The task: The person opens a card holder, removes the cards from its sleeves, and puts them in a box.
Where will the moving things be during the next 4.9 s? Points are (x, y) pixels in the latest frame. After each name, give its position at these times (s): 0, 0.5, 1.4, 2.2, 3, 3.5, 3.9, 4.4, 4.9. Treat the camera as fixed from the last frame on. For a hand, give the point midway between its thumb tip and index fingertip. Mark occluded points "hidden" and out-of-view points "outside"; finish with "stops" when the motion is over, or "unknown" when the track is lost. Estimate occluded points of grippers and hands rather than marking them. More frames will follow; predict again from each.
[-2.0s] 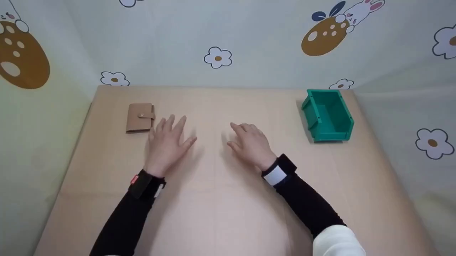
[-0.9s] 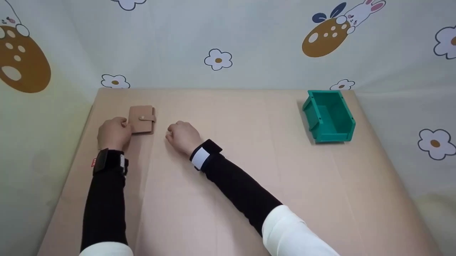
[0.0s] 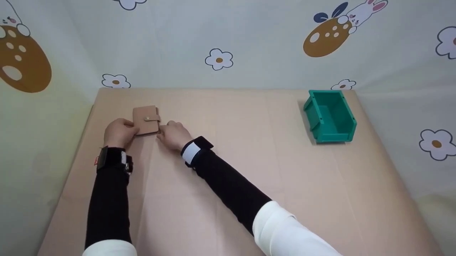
tan leather card holder: (146, 120) (147, 121) (206, 114) (243, 130) (242, 135) stops
left hand: (132, 129) (135, 132) (192, 124) (230, 139) (230, 146) stops
right hand: (157, 136) (155, 134) (216, 125) (252, 141) (251, 146) (251, 145) (251, 147) (253, 140) (241, 136)

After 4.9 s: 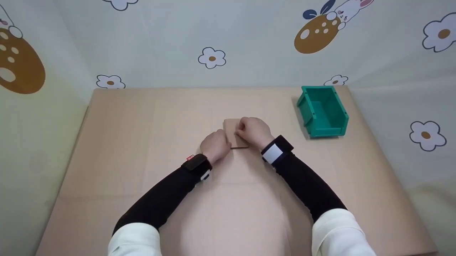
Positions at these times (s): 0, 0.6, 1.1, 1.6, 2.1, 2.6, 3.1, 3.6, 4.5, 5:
left hand: (224, 144) (224, 143) (225, 144) (225, 144) (224, 144) (224, 145) (223, 144) (223, 144) (242, 142) (241, 141)
right hand: (236, 133) (238, 133) (239, 132) (240, 132) (247, 130) (255, 131) (257, 134) stops

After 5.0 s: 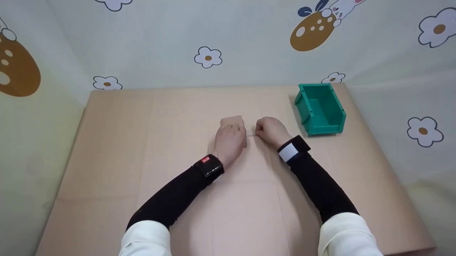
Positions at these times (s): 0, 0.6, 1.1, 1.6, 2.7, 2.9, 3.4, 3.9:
tan leather card holder: (233, 127) (233, 131) (232, 133) (229, 134) (224, 133) stops
left hand: (239, 140) (229, 137) (221, 131) (208, 143) (198, 147) (196, 147) stops

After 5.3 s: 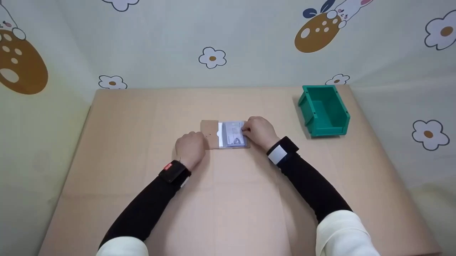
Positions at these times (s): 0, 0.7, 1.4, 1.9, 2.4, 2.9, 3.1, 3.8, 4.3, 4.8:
white printed card: (235, 134) (235, 134) (235, 134) (235, 133) (235, 133) (234, 133) (233, 133) (227, 133) (223, 133) (218, 125)
left hand: (197, 148) (201, 142) (217, 138) (221, 140) (222, 140) (222, 140) (222, 140) (214, 141) (210, 139) (206, 135)

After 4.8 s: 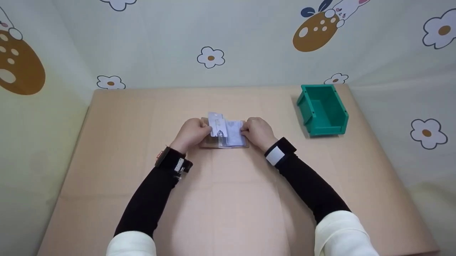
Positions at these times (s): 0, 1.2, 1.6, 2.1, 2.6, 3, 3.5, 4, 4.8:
white printed card: (217, 124) (222, 119) (226, 120) (228, 120) (229, 120) (237, 118) (269, 109) (297, 103) (325, 105)
left hand: (205, 134) (208, 130) (211, 131) (213, 131) (213, 132) (208, 132) (196, 135) (194, 139) (194, 141)
right hand: (238, 134) (242, 124) (234, 126) (234, 127) (235, 127) (244, 123) (276, 115) (304, 110) (332, 109)

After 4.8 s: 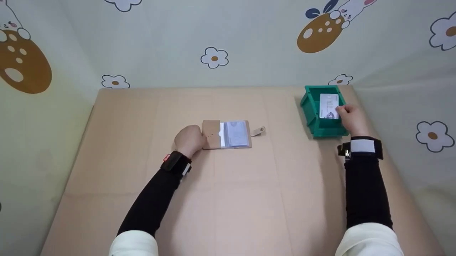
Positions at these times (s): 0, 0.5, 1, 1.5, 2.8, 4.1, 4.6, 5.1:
white printed card: (328, 106) (323, 119) stops
right hand: (336, 111) (340, 111) (334, 109) (309, 113) (250, 131) (241, 138) (236, 138) (235, 138)

